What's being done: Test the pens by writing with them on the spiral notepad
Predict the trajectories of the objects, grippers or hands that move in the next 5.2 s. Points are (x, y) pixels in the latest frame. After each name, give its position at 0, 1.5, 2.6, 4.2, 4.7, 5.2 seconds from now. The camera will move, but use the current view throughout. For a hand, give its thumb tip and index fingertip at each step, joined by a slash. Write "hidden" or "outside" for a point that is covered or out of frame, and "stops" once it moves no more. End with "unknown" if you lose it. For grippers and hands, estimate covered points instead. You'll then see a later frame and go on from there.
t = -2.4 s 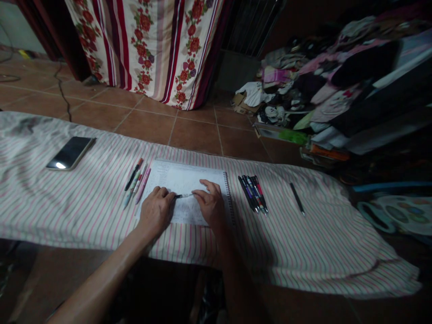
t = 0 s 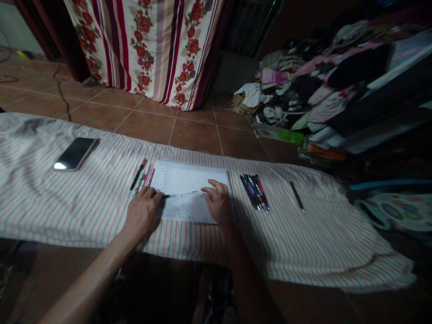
black and clear pen barrel: (167, 196) (153, 196) (159, 195) (194, 202) (192, 199) (174, 196)
thin white ink refill: (191, 193) (176, 194) (182, 194) hidden hidden hidden
left hand: (156, 202)/(163, 197) (144, 201)/(149, 198) (150, 201)/(154, 200) (194, 208)/(194, 204) (190, 207)/(188, 202) (173, 202)/(175, 198)
right hand: (207, 194)/(201, 190) (184, 192)/(178, 190) (196, 189)/(191, 186) (205, 213)/(196, 201) unknown

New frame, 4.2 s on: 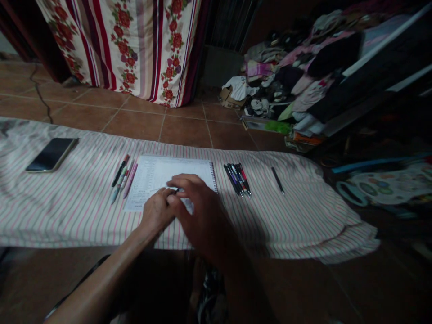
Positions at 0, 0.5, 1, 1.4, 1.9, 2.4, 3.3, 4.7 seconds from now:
black and clear pen barrel: (175, 192) (172, 189) (154, 187) (154, 190) (150, 189) (141, 190) (147, 190) (166, 190)
thin white ink refill: hidden hidden hidden (172, 184) (170, 183) (162, 185) (186, 165) (201, 170)
left hand: (175, 197)/(176, 194) (169, 196)/(170, 193) (153, 193)/(156, 189) (150, 197)/(152, 194) (145, 196)/(149, 190) (137, 196)/(141, 191) (143, 195)/(146, 189) (162, 194)/(165, 190)

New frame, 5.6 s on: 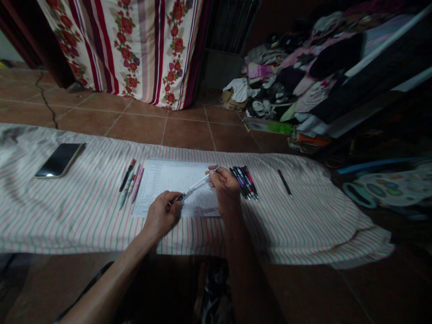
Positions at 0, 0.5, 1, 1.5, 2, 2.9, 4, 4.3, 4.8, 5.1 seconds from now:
black and clear pen barrel: (179, 198) (180, 198) (180, 197) (179, 196) (176, 208) (170, 197) (170, 191) (172, 191) (176, 191) (177, 193)
thin white ink refill: (201, 181) (199, 182) (195, 185) (190, 185) (186, 187) (178, 183) (174, 183) (176, 184) (180, 185) (182, 186)
left hand: (178, 203)/(182, 197) (178, 202)/(182, 197) (178, 202)/(182, 196) (180, 200)/(182, 195) (184, 202)/(187, 200) (175, 196)/(178, 194) (175, 192)/(176, 192) (177, 194)/(177, 193) (180, 194)/(178, 194) (183, 195)/(183, 195)
right hand: (211, 170)/(209, 169) (207, 171)/(205, 170) (202, 173)/(200, 172) (194, 177)/(192, 175) (189, 177)/(184, 178) (203, 180)/(201, 176) (196, 189)/(192, 189) (196, 181)/(195, 178) (196, 178)/(194, 174) (195, 176)/(195, 175)

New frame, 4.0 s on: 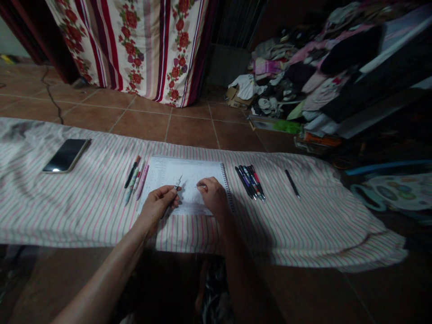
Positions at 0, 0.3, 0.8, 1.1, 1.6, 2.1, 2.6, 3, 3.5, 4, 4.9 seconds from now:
thin white ink refill: (180, 181) (182, 183) (185, 183) (188, 185) (188, 183) (189, 183) hidden hidden hidden hidden hidden
left hand: (181, 190)/(182, 190) (183, 192)/(183, 192) (186, 193)/(184, 193) (189, 194)/(188, 193) (187, 193)/(187, 192) (187, 193)/(187, 192) (185, 194)/(187, 193) (183, 193)/(186, 192) (183, 193)/(185, 192) (184, 194)/(185, 190) (186, 192)/(188, 192)
right hand: (201, 188)/(197, 187) (201, 179)/(200, 176) (203, 176)/(200, 173) (202, 175)/(201, 174) (199, 175)/(199, 175) (198, 175)/(196, 175) (196, 176)/(195, 176) (195, 178)/(192, 178) (193, 181)/(191, 180) stops

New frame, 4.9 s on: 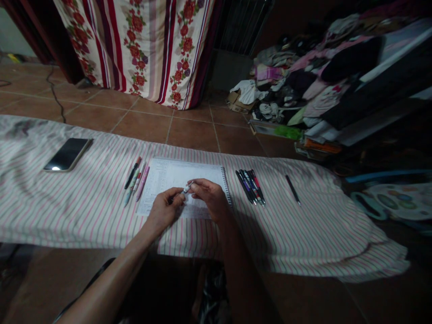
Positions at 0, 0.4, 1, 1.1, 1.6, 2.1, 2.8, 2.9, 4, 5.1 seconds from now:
small clear pen tip: hidden hidden hidden hidden hidden (204, 184) (204, 176) (203, 176) (194, 181) (190, 184)
right hand: (191, 185)/(189, 184) (190, 185)/(189, 185) (209, 179)/(206, 177) (214, 180)/(213, 178) (214, 186)/(209, 178) (203, 186)/(203, 182) (206, 175)/(205, 173) (206, 175)/(206, 174) (198, 179)/(197, 177) (193, 184)/(191, 180)

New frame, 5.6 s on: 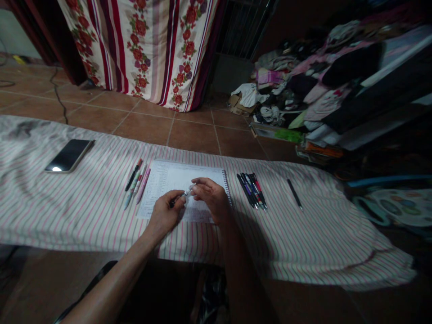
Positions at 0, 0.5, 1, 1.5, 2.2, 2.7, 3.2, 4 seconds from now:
right hand: (193, 187)/(193, 183) (192, 189)/(192, 186) (191, 188)/(193, 189) (191, 185)/(197, 199) (197, 185)/(191, 180) (194, 190)/(190, 189) (193, 188)/(194, 195) (193, 189)/(188, 184)

